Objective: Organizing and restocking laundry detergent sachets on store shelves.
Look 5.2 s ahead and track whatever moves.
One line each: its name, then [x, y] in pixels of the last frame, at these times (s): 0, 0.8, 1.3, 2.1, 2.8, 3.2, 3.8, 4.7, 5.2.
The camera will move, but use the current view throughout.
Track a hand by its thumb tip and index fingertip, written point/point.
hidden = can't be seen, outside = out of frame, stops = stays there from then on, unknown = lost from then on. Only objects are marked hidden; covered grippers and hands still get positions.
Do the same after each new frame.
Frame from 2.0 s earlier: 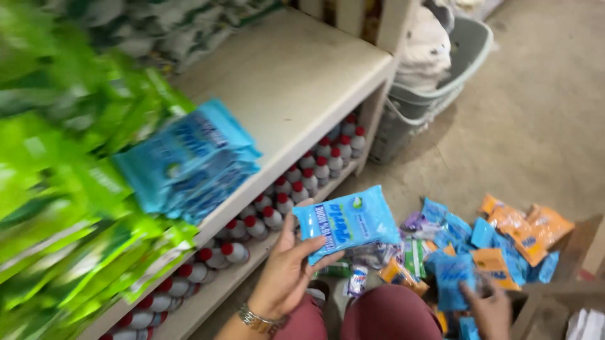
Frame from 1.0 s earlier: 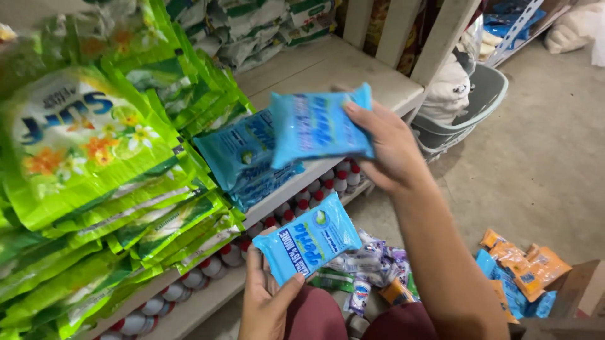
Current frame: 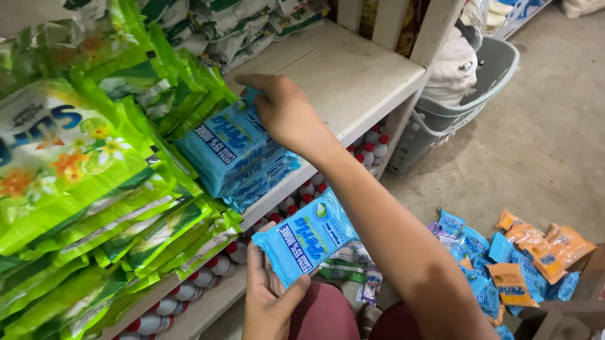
blue Perla soap packet: [304, 237] [263, 115] [232, 124] [245, 100] stops
blue Perla soap packet: [230, 142] [241, 148] [249, 153] hidden hidden hidden hidden hidden hidden
strip of blue Perla soap packets: hidden hidden hidden [499, 247] [489, 280] [515, 284] [543, 246] [525, 203] [507, 191]
left hand: [306, 277]/[270, 225] [305, 256]/[228, 192] [300, 236]/[239, 183] [435, 244]/[444, 217] [451, 273]/[454, 268] [451, 291]/[452, 273] [474, 277]/[470, 265] [451, 213]/[444, 197] [434, 200]/[431, 174]
right hand: [262, 100]/[239, 74] [305, 97]/[314, 48] [282, 96]/[256, 73] [465, 224]/[453, 211] [463, 297]/[482, 301] [476, 300]/[480, 301] [530, 268]/[539, 254] [482, 181]/[513, 153] [484, 198]/[535, 173]

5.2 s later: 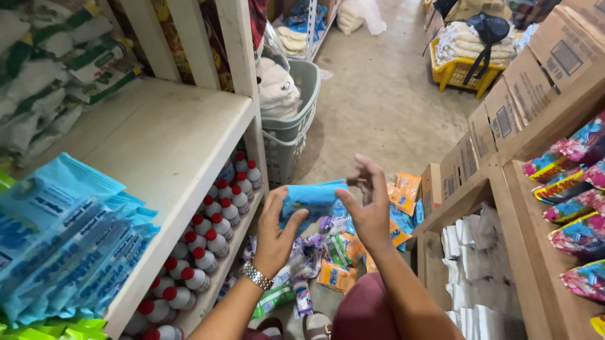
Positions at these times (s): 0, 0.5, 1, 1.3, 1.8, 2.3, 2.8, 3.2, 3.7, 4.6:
strip of blue Perla soap packets: [312, 201] [312, 205] [342, 205] [315, 223] [302, 207] [304, 207] [289, 195] [231, 171] [156, 184] hidden
left hand: [305, 210]/[294, 190] [298, 203]/[283, 182] [320, 227]/[326, 234] [297, 212]/[312, 216] [290, 207]/[301, 204] [302, 216]/[277, 183] [293, 198]/[269, 185] [270, 209]/[217, 181] [230, 220]/[167, 204] [320, 221]/[326, 214]
right hand: [336, 192]/[357, 159] [301, 219]/[306, 191] [338, 184]/[354, 164] [332, 215]/[313, 199] [327, 199]/[322, 176] [313, 197]/[303, 182] [313, 193]/[300, 193] [257, 168]/[242, 156] [160, 169]/[155, 171] [360, 240]/[353, 241]

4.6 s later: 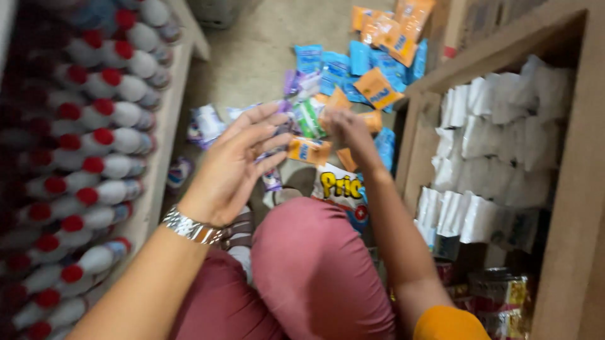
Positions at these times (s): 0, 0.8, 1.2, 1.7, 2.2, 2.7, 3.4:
bunch of blue Perla soap packets: [385, 147] [386, 142] [328, 142] hidden hidden hidden hidden
left hand: [268, 128]/[280, 109] [312, 117]/[318, 105] [308, 124]/[305, 94] [249, 87]/[260, 76] [155, 57]/[157, 27] [165, 79]/[161, 49] [179, 71]/[183, 42]
right hand: [335, 117]/[326, 117] [379, 166]/[390, 143] [344, 139]/[337, 123] [296, 42]/[249, 27] [254, 100]/[234, 89] [218, 63]/[207, 75] [218, 31]/[214, 38]

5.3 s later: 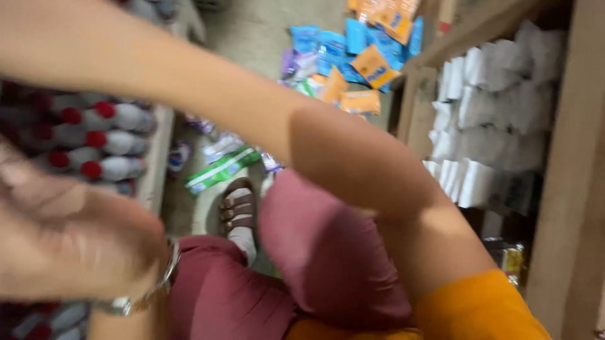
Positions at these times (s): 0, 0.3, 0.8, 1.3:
blue Perla soap packet: hidden [380, 160] [384, 158] [340, 125]
left hand: [20, 185]/[18, 178] [211, 116]/[183, 74] [307, 110]/[305, 82] [322, 133]/[324, 101]

